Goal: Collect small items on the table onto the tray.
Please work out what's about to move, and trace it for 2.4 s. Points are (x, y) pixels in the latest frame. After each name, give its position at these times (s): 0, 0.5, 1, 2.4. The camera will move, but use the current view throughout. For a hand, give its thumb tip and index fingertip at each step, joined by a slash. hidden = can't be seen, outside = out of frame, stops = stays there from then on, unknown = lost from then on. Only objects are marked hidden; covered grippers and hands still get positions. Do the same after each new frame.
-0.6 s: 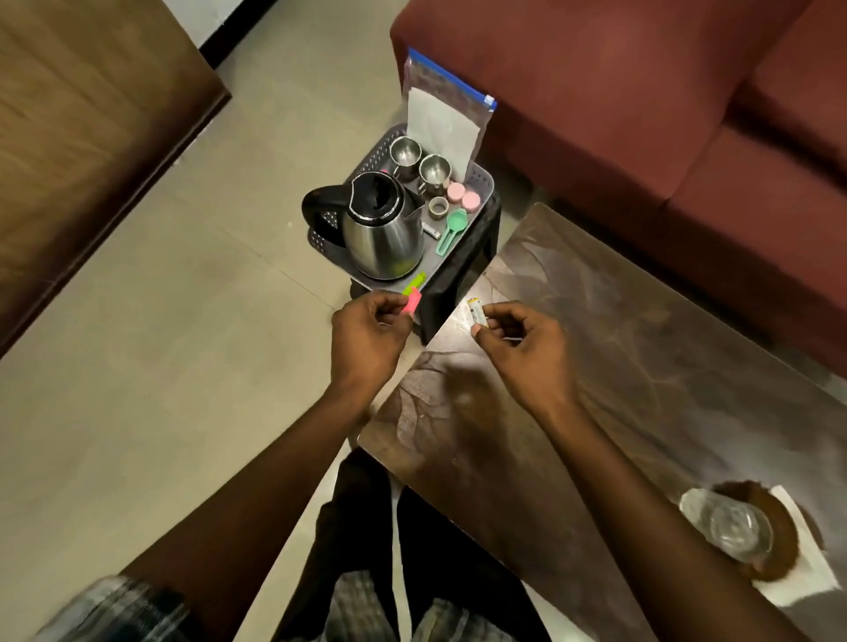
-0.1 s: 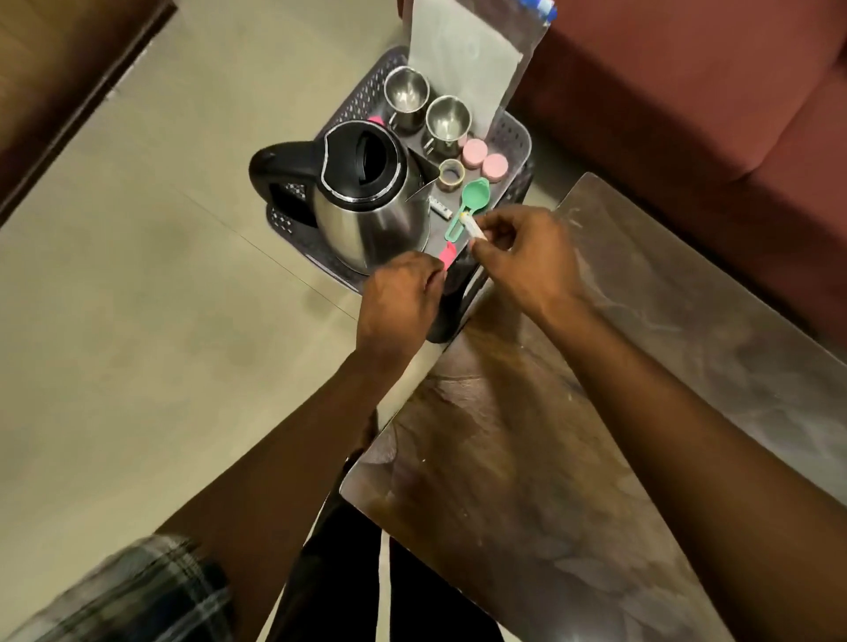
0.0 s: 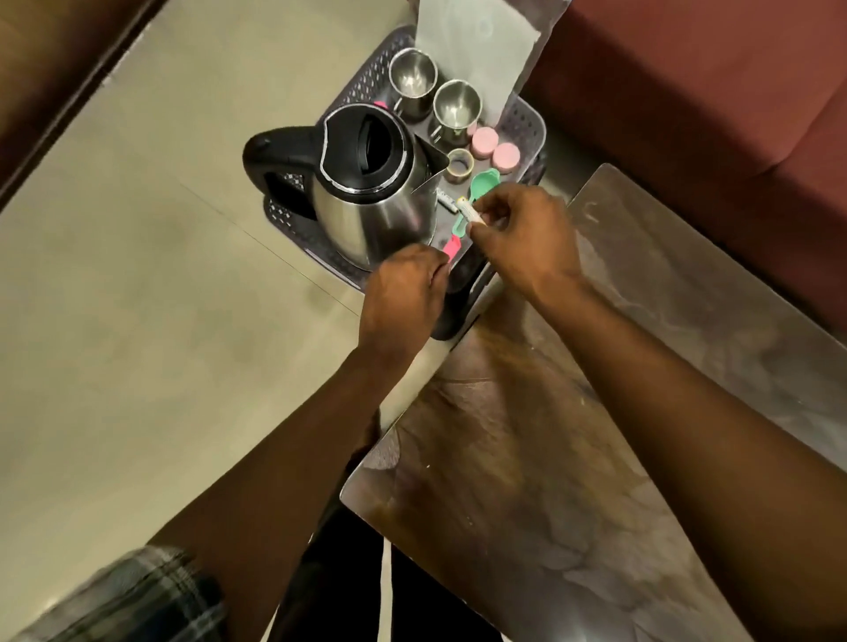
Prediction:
pink plastic clip: (451, 249) (441, 252) (438, 258) (427, 251)
small white battery: (470, 212) (444, 203) stops
left hand: (441, 258)/(440, 258) (433, 258)/(435, 266) (429, 266)/(430, 272) (415, 278)/(413, 265)
right hand: (474, 223)/(476, 205) (464, 204)/(462, 189) (465, 205)/(462, 192) (449, 216)/(463, 210)

